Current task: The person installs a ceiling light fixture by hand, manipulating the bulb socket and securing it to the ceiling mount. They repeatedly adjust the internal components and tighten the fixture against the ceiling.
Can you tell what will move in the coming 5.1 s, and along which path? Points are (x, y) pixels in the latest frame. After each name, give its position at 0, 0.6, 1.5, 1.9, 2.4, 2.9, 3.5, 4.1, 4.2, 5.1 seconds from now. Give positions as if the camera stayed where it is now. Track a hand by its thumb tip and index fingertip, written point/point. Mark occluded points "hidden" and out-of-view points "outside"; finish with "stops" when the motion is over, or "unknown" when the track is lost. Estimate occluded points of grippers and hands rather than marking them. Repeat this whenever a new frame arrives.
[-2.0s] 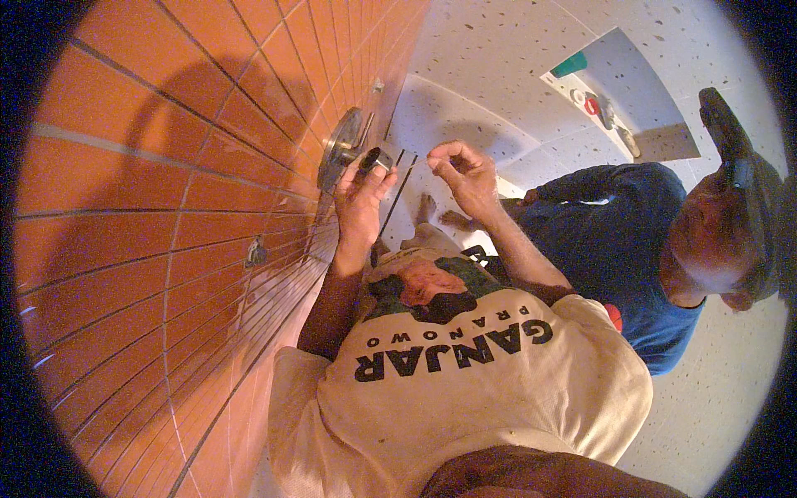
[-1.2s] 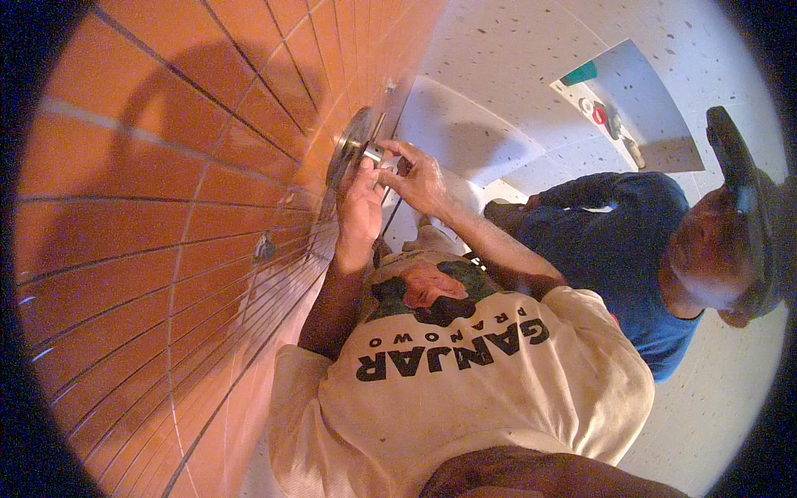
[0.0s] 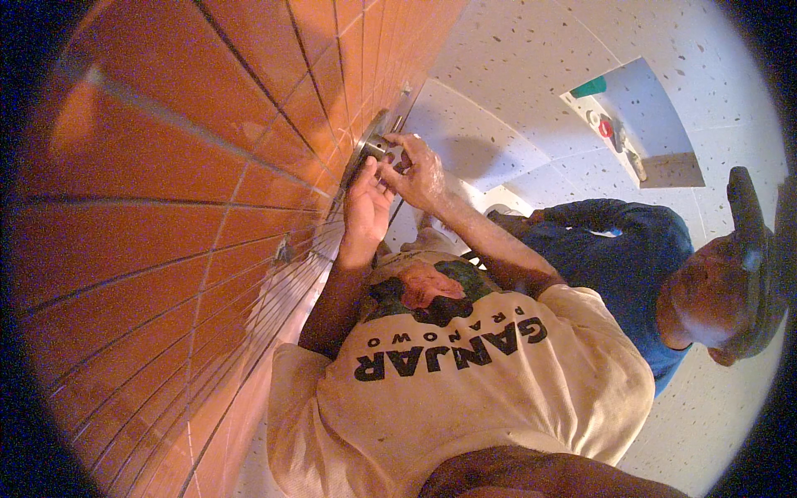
chrome faucet lever handle: (376, 149) (375, 149) (364, 154) (366, 148) (361, 159) (329, 208) (328, 217) (341, 213) (350, 210) (313, 234)
left hand: (370, 161)/(379, 154) (368, 162)/(375, 154) (365, 168)/(369, 166) (372, 156)/(380, 155) (355, 162)/(365, 164) (355, 230)/(339, 222) (344, 230)/(341, 224) (363, 224)/(350, 211) (360, 221)/(355, 213) (328, 244)/(318, 226)
right hand: (381, 163)/(389, 137) (378, 168)/(385, 142) (374, 142)/(373, 157) (380, 146)/(379, 160) (414, 195)/(402, 182) (399, 220)/(386, 210) (420, 242)/(412, 240) (465, 230)/(459, 232) (476, 223)/(471, 226) (339, 216)/(328, 207)

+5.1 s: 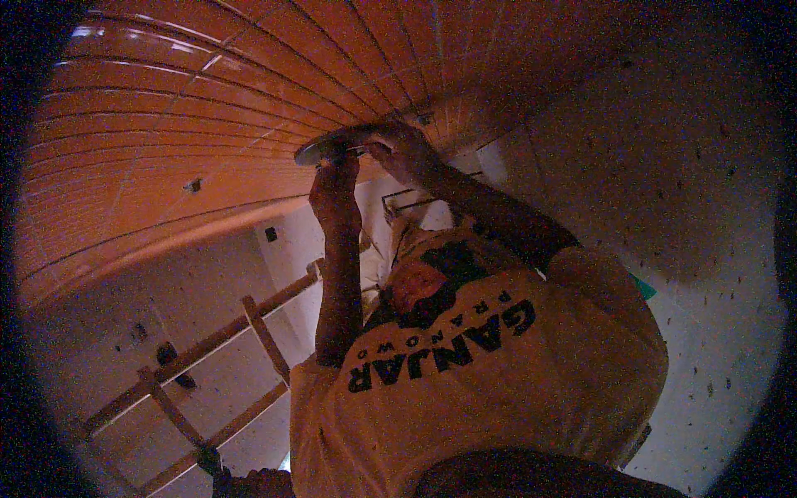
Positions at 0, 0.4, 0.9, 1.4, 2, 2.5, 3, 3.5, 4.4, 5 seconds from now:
chrome faucet lever handle: (336, 152) (339, 151) (349, 155) (354, 157) (362, 159) (362, 159) (374, 165) (431, 176) (401, 165) (396, 163)
small metal hex key: (359, 148) (358, 150) (364, 154) (370, 158) (377, 160) (379, 160) hidden hidden hidden hidden
left hand: (343, 167)/(345, 148) (347, 167)/(351, 150) (355, 164)/(361, 158) (370, 170)/(374, 171) (375, 168)/(378, 166) (383, 171)/(375, 161) (384, 170)/(385, 169) (436, 184)/(440, 178) (397, 171)/(404, 164) (389, 168)/(397, 156)
right hand: (364, 150)/(359, 138) (369, 151)/(364, 140) (373, 156)/(369, 148) (380, 160)/(378, 151) (388, 160)/(388, 153) (388, 159)/(391, 153) (396, 163)/(401, 157) (462, 186)/(454, 166) (431, 158)/(426, 158) (432, 161)/(432, 146)

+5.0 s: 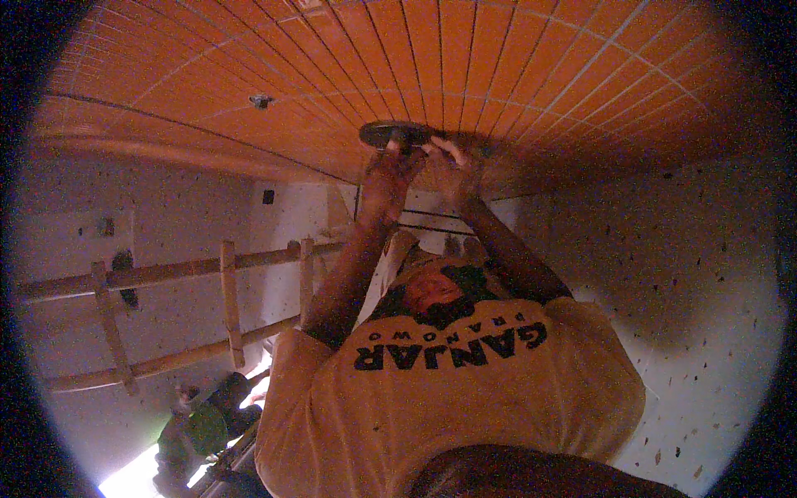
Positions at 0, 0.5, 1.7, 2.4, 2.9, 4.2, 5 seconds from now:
chrome faucet lever handle: (398, 142) (386, 138) (381, 137) stops
left hand: (392, 143)/(401, 137) (377, 139)/(391, 136) (371, 136)/(382, 136) (369, 134)/(385, 136) (371, 135)/(378, 137) (392, 143)/(364, 132) (376, 141)/(376, 138)
right hand: (432, 154)/(435, 141) (422, 153)/(419, 138) (409, 145)/(413, 141) (410, 141)/(413, 137) (419, 143)/(422, 138) (431, 147)/(434, 142) (427, 141)/(431, 138)

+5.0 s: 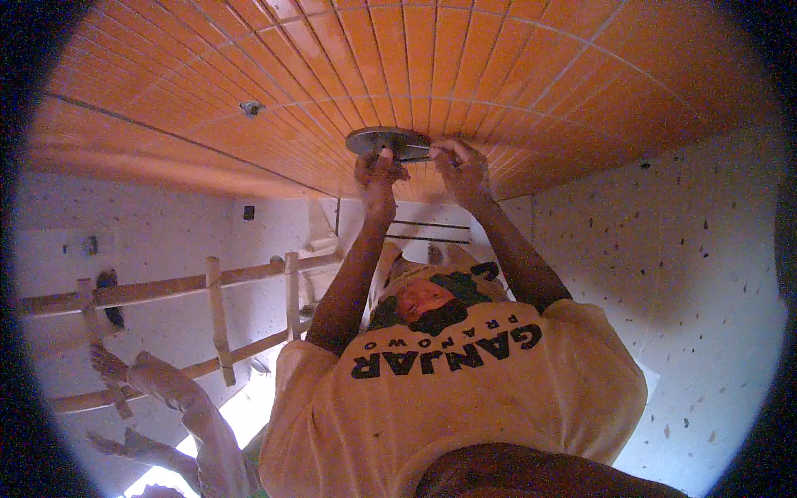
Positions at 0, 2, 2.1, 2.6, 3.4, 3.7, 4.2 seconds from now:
left hand: (386, 151)/(385, 149) (400, 158)/(382, 150) (401, 159)/(383, 150) (400, 155)/(387, 143) (397, 161)/(386, 146) stops
right hand: (434, 152)/(437, 149) (402, 151)/(404, 141) (401, 151)/(403, 141) (398, 150)/(397, 138) (394, 154)/(386, 140) (396, 153)/(383, 141) (388, 148)/(387, 134)

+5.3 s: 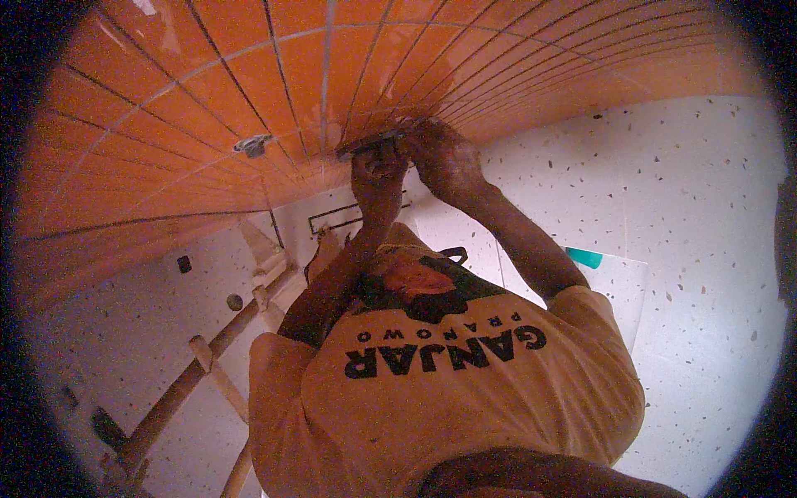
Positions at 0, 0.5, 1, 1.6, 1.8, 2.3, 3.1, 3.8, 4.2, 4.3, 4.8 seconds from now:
left hand: (404, 156)/(387, 147) (404, 159)/(384, 149) (400, 163)/(382, 150) (390, 164)/(380, 152) (386, 168)/(377, 157) (384, 165)/(378, 156) (398, 159)/(392, 156) (402, 152)/(391, 150) (394, 158)/(385, 150) (389, 159)/(380, 150) (387, 159)/(378, 150)
right hand: (410, 145)/(403, 131) (417, 147)/(414, 140) (422, 141)/(422, 136) (426, 149)/(427, 145) (418, 152)/(418, 147) (407, 152)/(402, 140) (417, 146)/(414, 141) (425, 146)/(425, 141) (426, 146)/(424, 134) (428, 147)/(428, 139) (425, 150)/(426, 146)

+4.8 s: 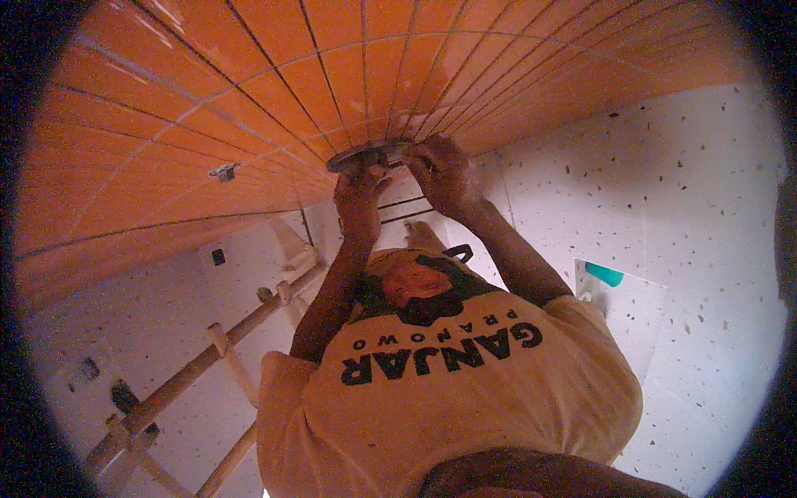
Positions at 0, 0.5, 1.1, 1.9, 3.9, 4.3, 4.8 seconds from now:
small metal hex key: (397, 162) (397, 161) (397, 160) hidden (417, 154) (421, 151) (421, 148)
left hand: (375, 170)/(370, 160) (374, 176)/(367, 166) (377, 176)/(358, 174) (378, 170)/(364, 159) (381, 162)/(355, 149) (371, 159)/(359, 160) (365, 161)/(368, 160)
right hand: (409, 161)/(412, 155) (408, 162)/(411, 156) (410, 162)/(412, 156) (410, 159)/(411, 152) (427, 154)/(425, 150) (428, 151)/(426, 146) (430, 148)/(426, 146)

